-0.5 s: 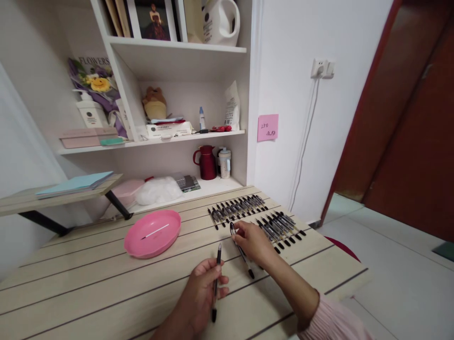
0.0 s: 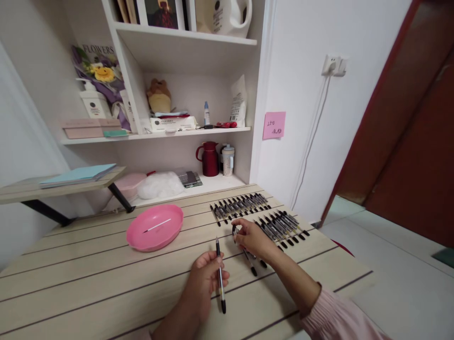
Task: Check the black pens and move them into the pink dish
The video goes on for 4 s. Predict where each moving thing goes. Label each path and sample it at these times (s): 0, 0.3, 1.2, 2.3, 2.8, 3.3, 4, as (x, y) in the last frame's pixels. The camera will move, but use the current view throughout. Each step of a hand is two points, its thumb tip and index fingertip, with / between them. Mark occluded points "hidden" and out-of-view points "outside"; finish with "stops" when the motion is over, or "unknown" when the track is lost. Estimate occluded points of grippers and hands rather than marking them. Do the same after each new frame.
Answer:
black pen with clear barrel: (221, 275) (221, 276) (223, 281) (224, 279) (227, 278) (232, 264) (235, 262)
black pen cap: (234, 231) (234, 233) hidden hidden (233, 247) hidden hidden
left hand: (224, 260)/(223, 257) (224, 261)/(222, 256) (230, 264)/(224, 263) (229, 262)/(228, 260) (229, 262)/(229, 260) (230, 252)/(226, 237) (232, 246)/(229, 235)
right hand: (236, 238)/(231, 227) (238, 239)/(230, 232) (225, 234)/(228, 245) (221, 239)/(221, 246) (233, 223)/(232, 224) (253, 258)/(246, 258) (248, 258)/(243, 258)

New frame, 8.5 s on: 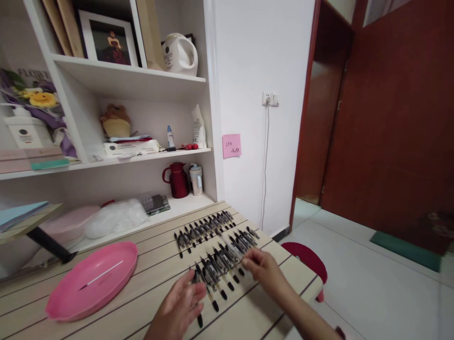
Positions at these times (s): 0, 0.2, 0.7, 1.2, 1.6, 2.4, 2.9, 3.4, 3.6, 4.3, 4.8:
black pen with clear barrel: (238, 263) (198, 286) (193, 296) (187, 308) (182, 318) stops
right hand: (244, 262)/(246, 267) (215, 302)/(222, 303) (261, 239)/(260, 231) (251, 246)/(247, 245) (197, 267)/(200, 262) (188, 283)/(194, 268) (184, 286)/(190, 272) (186, 287)/(188, 286) (187, 289)/(189, 290) (183, 298)/(186, 288) (186, 292)/(188, 292)

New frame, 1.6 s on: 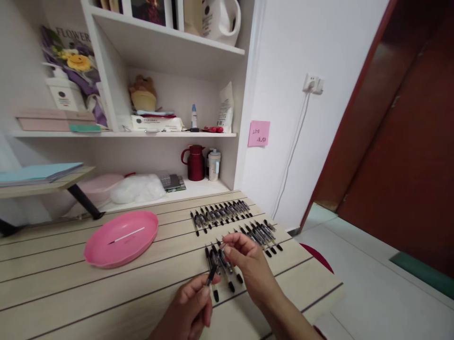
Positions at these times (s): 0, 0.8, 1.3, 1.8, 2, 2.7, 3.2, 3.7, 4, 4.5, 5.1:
black pen with clear barrel: (204, 289) (200, 290) (200, 291) (200, 291) (200, 291) (199, 290) (200, 289) (200, 284) (199, 280) (198, 284) (196, 284)
black pen cap: hidden hidden hidden hidden hidden hidden hidden hidden (268, 221) (252, 219) (207, 249)
left hand: (212, 288)/(217, 283) (208, 289)/(218, 282) (208, 289)/(217, 278) (208, 289)/(218, 279) (208, 290)/(218, 280) (208, 287)/(218, 279) (210, 288)/(219, 281) (207, 284)/(215, 277) (206, 281)/(213, 274) (207, 282)/(214, 274) (206, 282)/(213, 280)
right hand: (224, 247)/(224, 242) (215, 260)/(218, 247) (212, 262)/(214, 250) (213, 263)/(212, 262) (213, 265)/(213, 266) (211, 273)/(211, 263) (213, 267)/(213, 268) (224, 245)/(221, 239) (270, 218)/(270, 221) (250, 224)/(252, 227) (209, 257)/(210, 246)

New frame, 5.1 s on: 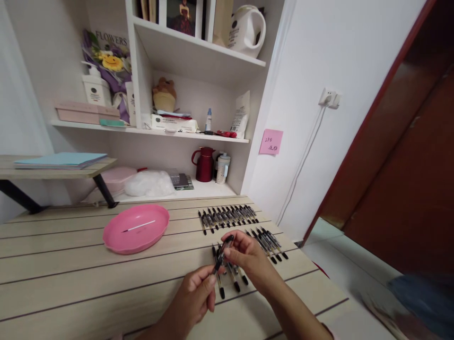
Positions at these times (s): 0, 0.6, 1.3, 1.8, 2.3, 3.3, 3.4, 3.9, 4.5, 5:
black pen with clear barrel: (212, 275) (213, 276) hidden hidden (131, 234) (126, 239) stops
black pen with clear barrel: hidden hidden hidden hidden (280, 244) (205, 276) (207, 276) (217, 280) stops
black pen cap: (227, 243) (226, 257) hidden hidden (143, 223) stops
left hand: (218, 275)/(223, 276) (215, 279)/(214, 289) unknown
right hand: (225, 251)/(224, 243) (219, 266)/(221, 260) (276, 286)/(274, 288) (286, 274)/(283, 282) (286, 253)/(286, 255) (287, 246)/(283, 232) (288, 248)/(285, 236) (244, 248)/(241, 244) (236, 260)/(231, 258) (237, 260)/(230, 253)

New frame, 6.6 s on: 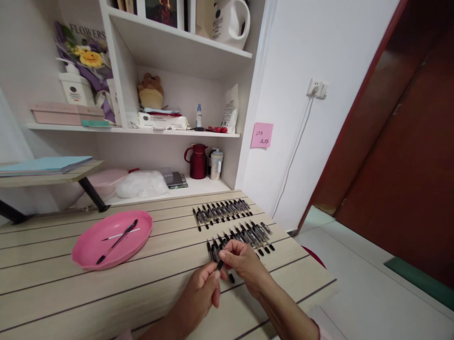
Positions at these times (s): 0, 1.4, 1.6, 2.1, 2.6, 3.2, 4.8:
black pen with clear barrel: (212, 277) (209, 279) (209, 278) (211, 278) (210, 280) (207, 276) (125, 233)
black pen cap: hidden hidden (268, 224) (231, 229) (224, 241) (219, 249) (133, 224)
left hand: (222, 271)/(226, 278) (215, 266)/(222, 275) (215, 266)/(222, 276) (217, 268)/(224, 278) (217, 268)/(223, 277) (214, 269)/(217, 274) (138, 227)/(129, 232)
right hand: (221, 254)/(224, 256) (258, 219)/(258, 220) (268, 228)/(267, 225) (230, 232)/(230, 227) (221, 246)/(221, 244) (215, 255)/(216, 257) (278, 248)/(278, 252)

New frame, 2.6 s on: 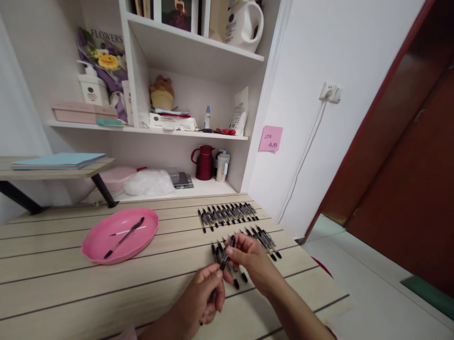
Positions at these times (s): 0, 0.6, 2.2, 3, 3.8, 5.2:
black pen with clear barrel: (216, 282) (214, 278) (132, 229) (134, 235) stops
black pen with clear barrel: hidden hidden (275, 246) (226, 261) (217, 272) (229, 280)
black pen cap: (231, 244) (227, 251) (140, 221) stops
left hand: (222, 271)/(228, 280) (219, 272)/(222, 278) (145, 224)/(137, 229) (237, 257)/(239, 259) (228, 267)/(231, 283) (241, 285)/(241, 299)
right hand: (227, 249)/(227, 246) (221, 258)/(222, 259) (286, 255)/(285, 259) (244, 287)/(249, 291) (281, 249)/(278, 244) (251, 259)/(249, 243)

